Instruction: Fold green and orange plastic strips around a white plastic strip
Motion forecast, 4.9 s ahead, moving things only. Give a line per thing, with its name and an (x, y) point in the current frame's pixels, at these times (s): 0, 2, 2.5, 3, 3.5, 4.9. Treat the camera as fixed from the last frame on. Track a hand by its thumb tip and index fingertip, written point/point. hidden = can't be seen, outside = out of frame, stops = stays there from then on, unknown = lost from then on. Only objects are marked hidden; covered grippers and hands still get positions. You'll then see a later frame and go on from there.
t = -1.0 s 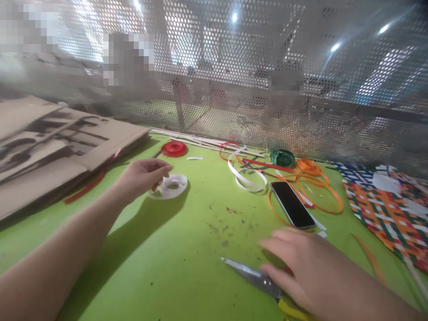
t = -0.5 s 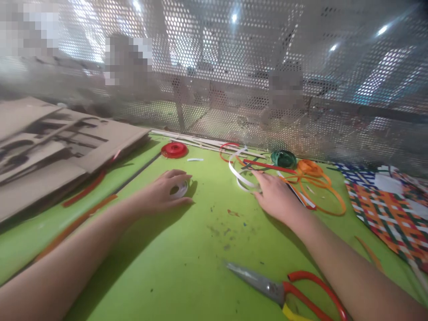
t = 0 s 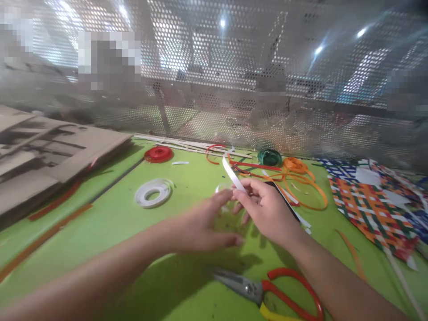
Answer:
long white plastic strip: (232, 175) (238, 260) (165, 234) (241, 280) (231, 226) (274, 230)
right hand: (234, 192)/(232, 192) (248, 166)/(240, 167) (286, 153)/(285, 149) (273, 152)/(269, 144) (248, 156)/(236, 155) (230, 171)/(220, 184)

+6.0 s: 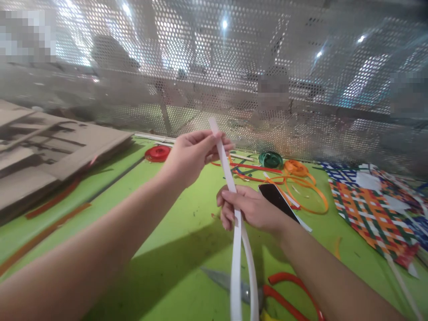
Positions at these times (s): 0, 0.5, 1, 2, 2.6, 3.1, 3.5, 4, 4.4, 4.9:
long white plastic strip: (237, 223) (199, 159) (202, 155) (204, 153) (207, 161) (205, 159) (205, 154) (201, 150) stops
left hand: (221, 134)/(225, 138) (157, 123)/(155, 125) (156, 120)/(160, 123) (148, 117)/(149, 117) (152, 119)/(153, 119) (150, 118)/(151, 119) (146, 118)/(148, 118) (139, 118)/(142, 119) (140, 118)/(143, 119) (144, 119)/(147, 119)
right hand: (219, 194)/(220, 206) (244, 196)/(241, 207) (252, 187)/(248, 199) (255, 178)/(247, 185) (248, 186)/(245, 182) (251, 188)/(244, 178) (257, 174)/(253, 169) (256, 171)/(256, 165) (257, 169)/(256, 169) (257, 172)/(255, 172)

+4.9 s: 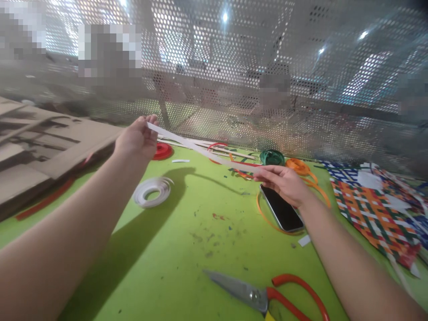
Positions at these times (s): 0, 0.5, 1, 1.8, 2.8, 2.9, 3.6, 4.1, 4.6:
long white plastic strip: (203, 151) (214, 175) (226, 184) (295, 231) (247, 261) (248, 260) (229, 254) (229, 264) (227, 254)
left hand: (143, 115)/(146, 115) (159, 110)/(171, 110) (174, 112)/(183, 120) (266, 215)/(254, 200) unknown
right hand: (261, 171)/(258, 171) (260, 176)/(255, 175) (271, 180)/(257, 180) (259, 160)/(264, 160) (254, 161)/(254, 164) (256, 160)/(252, 163) (231, 192)/(231, 194) (233, 200)/(236, 200) (272, 201)/(268, 194)

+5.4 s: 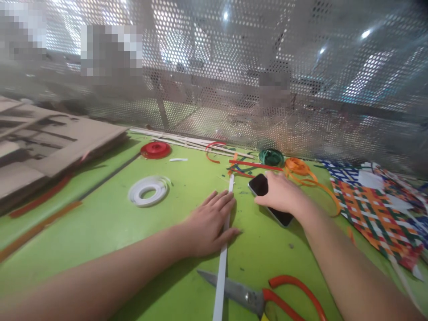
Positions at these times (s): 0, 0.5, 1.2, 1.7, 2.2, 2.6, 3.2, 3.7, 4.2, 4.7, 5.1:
black smartphone: (271, 200) (239, 184) stops
dark green plastic strip: hidden hidden hidden hidden (239, 144) (246, 140) (228, 160) (217, 145) (215, 158) (264, 256) (301, 217)
curved red plastic strip: (211, 147) (211, 147) (211, 147) (211, 147) (211, 147) (211, 147) (211, 147) (209, 152) (206, 141) (241, 172) (208, 170)
short orange plastic strip: (234, 160) (234, 160) (234, 160) (234, 160) (234, 160) (234, 160) (226, 166) (217, 161) (206, 153) (226, 197) (203, 172)
right hand: (257, 201)/(262, 185) (234, 194)/(228, 187) (231, 171)/(229, 167) (238, 170)/(232, 163) (230, 144)/(232, 144) (244, 118)/(245, 122) (227, 164)/(226, 159) (214, 157)/(216, 151) (212, 164)/(210, 161) (215, 214)/(212, 208) (268, 197)/(265, 182)

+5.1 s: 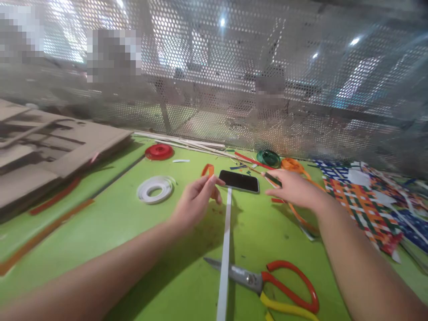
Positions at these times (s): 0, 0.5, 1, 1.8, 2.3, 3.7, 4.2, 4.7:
dark green plastic strip: (294, 210) (294, 206) (307, 205) (300, 215) (281, 217) hidden hidden hidden
curved red plastic strip: (210, 169) (224, 176) (224, 177) (222, 176) (225, 180) hidden hidden hidden
short orange plastic strip: (206, 170) (221, 180) (221, 180) (217, 179) (215, 188) hidden hidden hidden
short white plastic strip: (270, 182) (270, 182) (280, 191) (279, 196) (256, 185) hidden hidden hidden
short red plastic strip: (278, 201) (278, 198) (277, 196) (272, 196) (255, 198) hidden hidden hidden
straight red plastic strip: (255, 162) (255, 162) (255, 162) (255, 162) (255, 162) (255, 162) (255, 162) (245, 158)
left hand: (218, 178)/(224, 186) (222, 186)/(227, 201) (222, 186)/(227, 200) (222, 184)/(225, 198) (230, 190)/(227, 200) unknown
right hand: (265, 193)/(262, 180) (272, 194)/(279, 193) (281, 191)/(285, 190) (273, 197)/(279, 198) (251, 192)/(255, 193) (256, 176)/(257, 172) (265, 179)/(263, 174) (260, 174)/(260, 169)

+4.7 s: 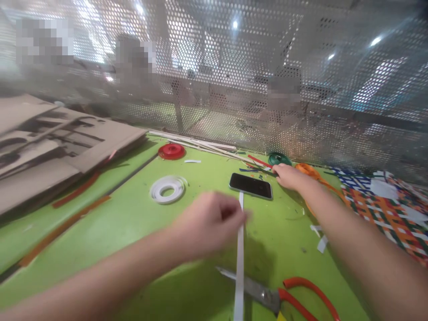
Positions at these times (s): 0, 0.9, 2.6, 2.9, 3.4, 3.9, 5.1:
thin green plastic strip: (264, 169) (199, 134) (246, 155) stops
straight red plastic strip: (261, 162) (215, 131) (245, 152) stops
long looped orange plastic strip: (324, 187) (324, 187) (315, 196) (309, 184) (261, 196) (306, 180) (325, 189)
right hand: (272, 179)/(272, 174) (222, 137)/(215, 134) (305, 180)/(305, 176) (298, 165)/(292, 159) (272, 179)/(259, 171) (293, 174)/(298, 178) (281, 177)/(283, 175)

